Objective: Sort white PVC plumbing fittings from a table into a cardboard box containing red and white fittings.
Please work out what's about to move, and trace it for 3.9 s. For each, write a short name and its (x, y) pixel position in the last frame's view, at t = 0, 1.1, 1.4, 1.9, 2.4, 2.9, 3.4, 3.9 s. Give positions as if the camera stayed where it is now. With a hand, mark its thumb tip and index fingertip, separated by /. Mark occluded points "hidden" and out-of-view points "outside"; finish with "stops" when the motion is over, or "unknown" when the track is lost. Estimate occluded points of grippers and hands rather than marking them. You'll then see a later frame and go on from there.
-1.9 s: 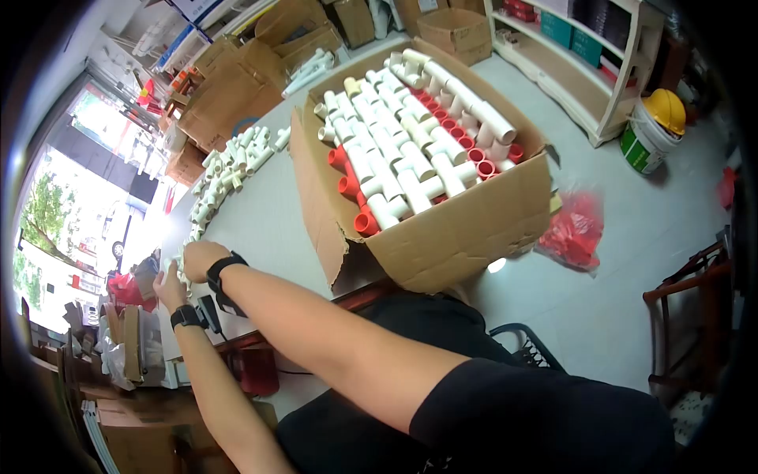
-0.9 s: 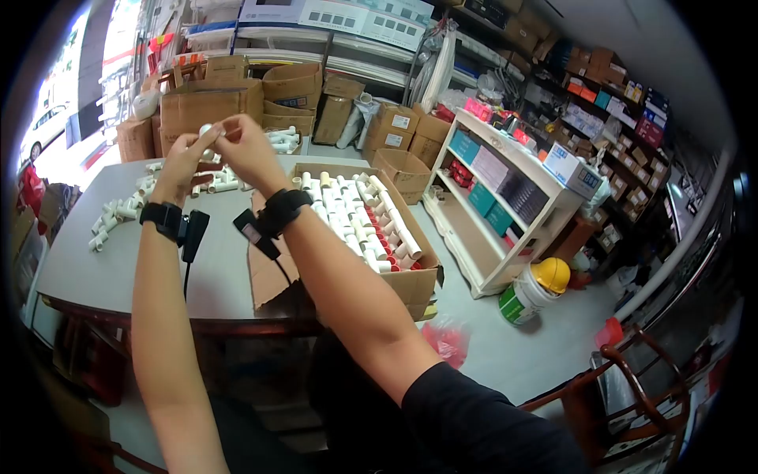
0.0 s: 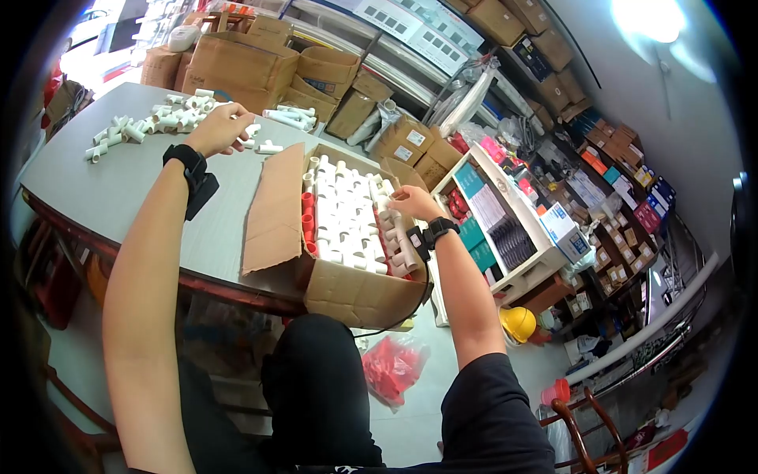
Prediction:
left hand: (253, 114)/(247, 125) (250, 130)/(244, 137) (242, 132)/(235, 141) (231, 136)/(228, 143) (231, 138)/(227, 145) (222, 142)/(216, 146) (217, 145)/(212, 149) (214, 145)/(210, 152)
right hand: (391, 207)/(396, 198) (390, 211)/(390, 203) (392, 210)/(390, 200) (386, 209)/(383, 201) (384, 209)/(381, 203) (386, 208)/(379, 193) (387, 208)/(383, 205) (384, 210)/(381, 206)

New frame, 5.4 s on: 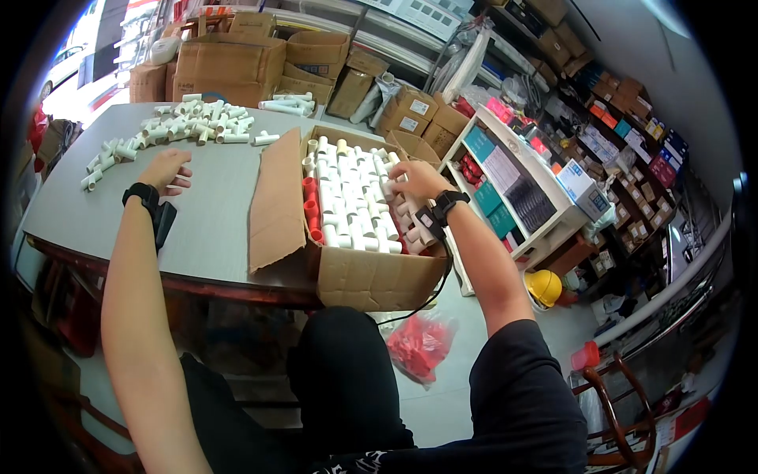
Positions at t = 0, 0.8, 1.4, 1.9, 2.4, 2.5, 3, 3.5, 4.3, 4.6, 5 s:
white PVC tee fitting: hidden hidden hidden hidden hidden hidden hidden hidden hidden (172, 87) (238, 46)
left hand: (190, 154)/(188, 161) (186, 158)/(184, 166) (182, 162)/(178, 171) (181, 169)/(180, 179) (147, 185)/(150, 192) (137, 190)/(141, 196) (102, 206)/(100, 201) (99, 184)/(97, 180) (135, 130)/(130, 130) (148, 94)/(144, 90) (235, 101)/(239, 37)
right hand: (397, 188)/(394, 177) (398, 182)/(397, 178) (396, 183)/(396, 180) (398, 160)/(397, 159) (126, 152)/(138, 166) (111, 128)/(110, 134) (151, 198)/(148, 200) (133, 207)/(131, 209) (144, 139)/(153, 137) (174, 97)/(180, 92) (229, 75)/(243, 73)

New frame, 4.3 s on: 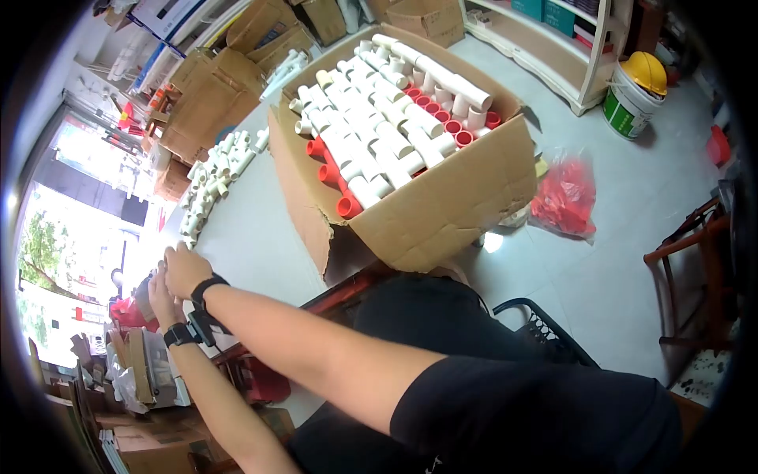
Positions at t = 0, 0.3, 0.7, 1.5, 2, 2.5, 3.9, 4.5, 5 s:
white PVC tee fitting: hidden (130, 244) (100, 209) (424, 80) (419, 90) (419, 92) hidden hidden hidden
left hand: (159, 269)/(160, 268) (132, 258)/(131, 253) (142, 229)/(101, 194) (143, 221)/(146, 202) (151, 210)/(156, 197) (161, 200)/(166, 190) (173, 218)/(178, 212) (195, 277)/(203, 273) (211, 306)/(216, 301)
right hand: (166, 271)/(172, 258) (137, 249)/(140, 235) (113, 237)/(127, 204) (425, 73)/(417, 59) (420, 81)/(416, 72) (417, 79)/(415, 70) (348, 80)/(348, 80) (160, 356)/(168, 347) (221, 260)/(226, 262)

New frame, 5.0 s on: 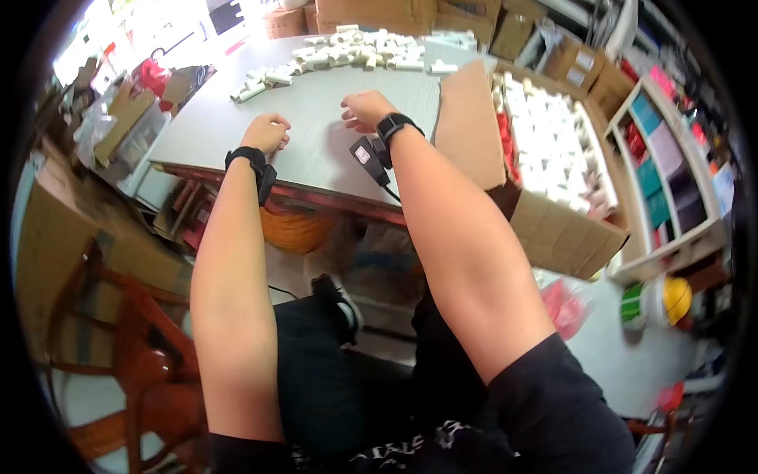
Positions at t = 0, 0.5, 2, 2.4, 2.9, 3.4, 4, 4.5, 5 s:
white PVC tee fitting: hidden hidden (284, 75) (267, 74) (272, 83) (368, 27) (504, 35) (579, 103) (597, 184)
left hand: (282, 127)/(288, 129) (282, 114)/(283, 119) (279, 70)/(276, 80) (255, 70)/(255, 77) (245, 78)/(248, 81) (341, 13)/(354, 17) (483, 5)/(485, 13) (544, 59)/(534, 51) (511, 91)/(504, 95)
right hand: (345, 103)/(341, 110) (294, 105)/(289, 112) (295, 72)/(293, 75) (283, 55)/(281, 68) (293, 68)/(291, 80) (388, 25)/(380, 17) (510, 42)/(504, 25) (597, 110)/(590, 96) (611, 189)/(607, 175)

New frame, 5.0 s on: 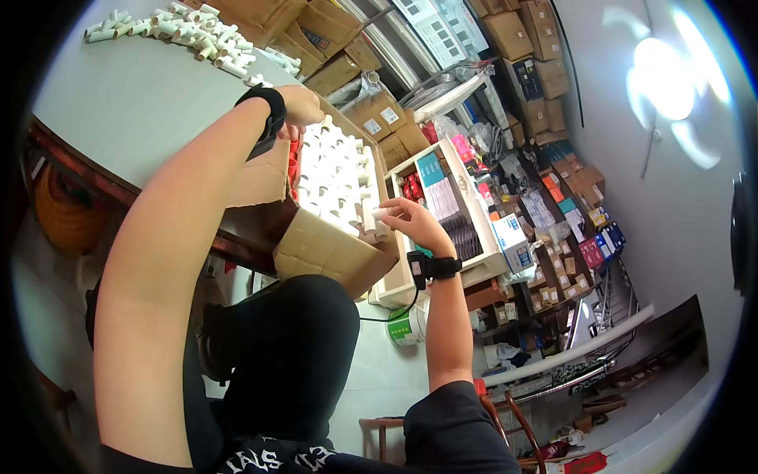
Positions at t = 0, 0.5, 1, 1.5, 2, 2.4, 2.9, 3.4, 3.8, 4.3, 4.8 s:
left hand: (319, 120)/(309, 123) (313, 118)/(306, 121) (309, 115)/(304, 122) (302, 112)/(298, 119) (266, 75)/(270, 90) (219, 64)/(221, 74) (195, 53)/(194, 74) (211, 41)/(195, 54) (224, 33)/(206, 42) (197, 43)/(190, 46) (174, 34)/(174, 39)
right hand: (386, 220)/(384, 209) (373, 221)/(375, 212) (373, 224)/(376, 209) (381, 159)/(374, 177) outside (250, 51)/(236, 51) (217, 63)/(209, 65) (223, 51)/(213, 55) (223, 47)/(216, 48) (192, 49)/(188, 51) (190, 46)/(189, 40)

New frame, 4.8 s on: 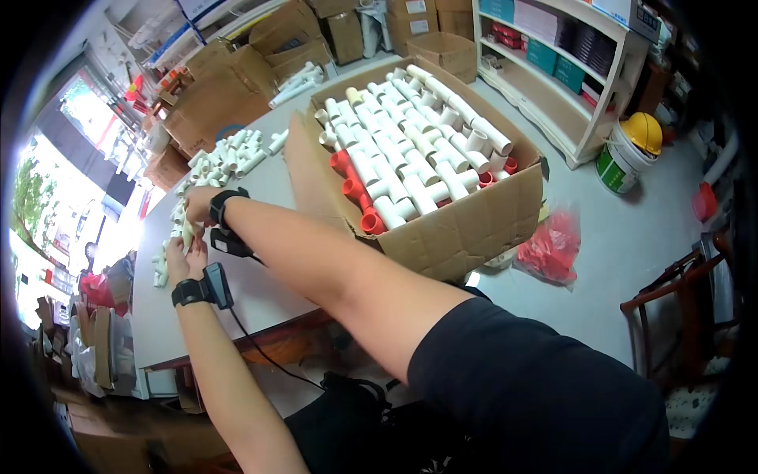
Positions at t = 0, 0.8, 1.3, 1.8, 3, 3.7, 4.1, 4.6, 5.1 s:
cream-white PVC tee fitting: (188, 231) (195, 113) (474, 118) (499, 166) (446, 60) (325, 81) (326, 98) (329, 103) (329, 106)
left hand: (181, 234)/(188, 231) (168, 143)/(199, 111) (246, 138)/(264, 136) (253, 142)/(268, 144) (239, 158)/(255, 159) (269, 151)/(280, 154) (322, 172)/(317, 162) (328, 172)/(324, 166) (331, 169)/(329, 163)
right hand: (196, 224)/(193, 219) (208, 139)/(200, 78) (476, 105)/(465, 87) (495, 152)/(492, 144) (440, 48)/(433, 44) (325, 75)/(329, 75) (324, 95)/(328, 96) (334, 98)/(342, 96) (335, 99)/(348, 96)

